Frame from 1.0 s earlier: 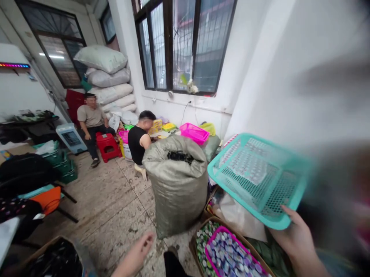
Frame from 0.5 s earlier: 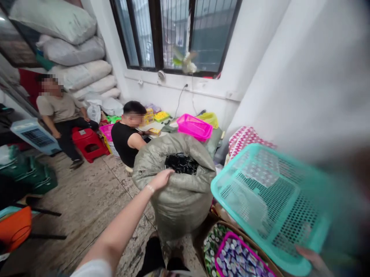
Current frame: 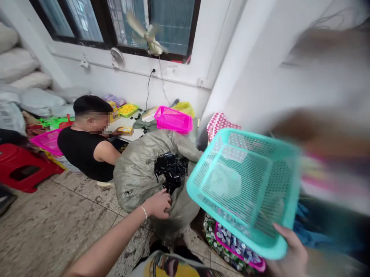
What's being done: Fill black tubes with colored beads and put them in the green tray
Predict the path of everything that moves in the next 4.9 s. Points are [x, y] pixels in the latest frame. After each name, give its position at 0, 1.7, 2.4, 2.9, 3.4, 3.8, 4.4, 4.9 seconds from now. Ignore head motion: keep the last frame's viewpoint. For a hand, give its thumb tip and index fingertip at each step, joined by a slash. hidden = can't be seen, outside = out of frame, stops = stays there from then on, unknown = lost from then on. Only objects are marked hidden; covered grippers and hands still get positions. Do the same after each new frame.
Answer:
teal plastic basket: [246, 189] [187, 197] [197, 164] [196, 160] [188, 161] [191, 170] [188, 158] [185, 169]
large gray-green woven sack: [157, 181] hidden [162, 169] [161, 172] [159, 173] [160, 175] [157, 175] [154, 178]
right hand: [271, 221]/[265, 203] [200, 211]/[204, 194] [186, 163]/[197, 152] [188, 160]/[201, 151] [179, 165]/[190, 154] [186, 178]/[194, 164] [190, 171]/[195, 161] [181, 185]/[189, 170]

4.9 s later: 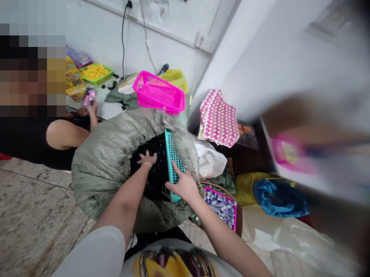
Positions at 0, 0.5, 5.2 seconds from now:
teal plastic basket: [175, 165] [190, 176] [169, 168]
bunch of black tubes: hidden [169, 171] [160, 168]
left hand: [156, 153]/[147, 152] [165, 154]/[165, 156] [138, 205]/[138, 195]
right hand: [169, 187]/[180, 165] [188, 194]/[192, 172] [177, 195]/[175, 191]

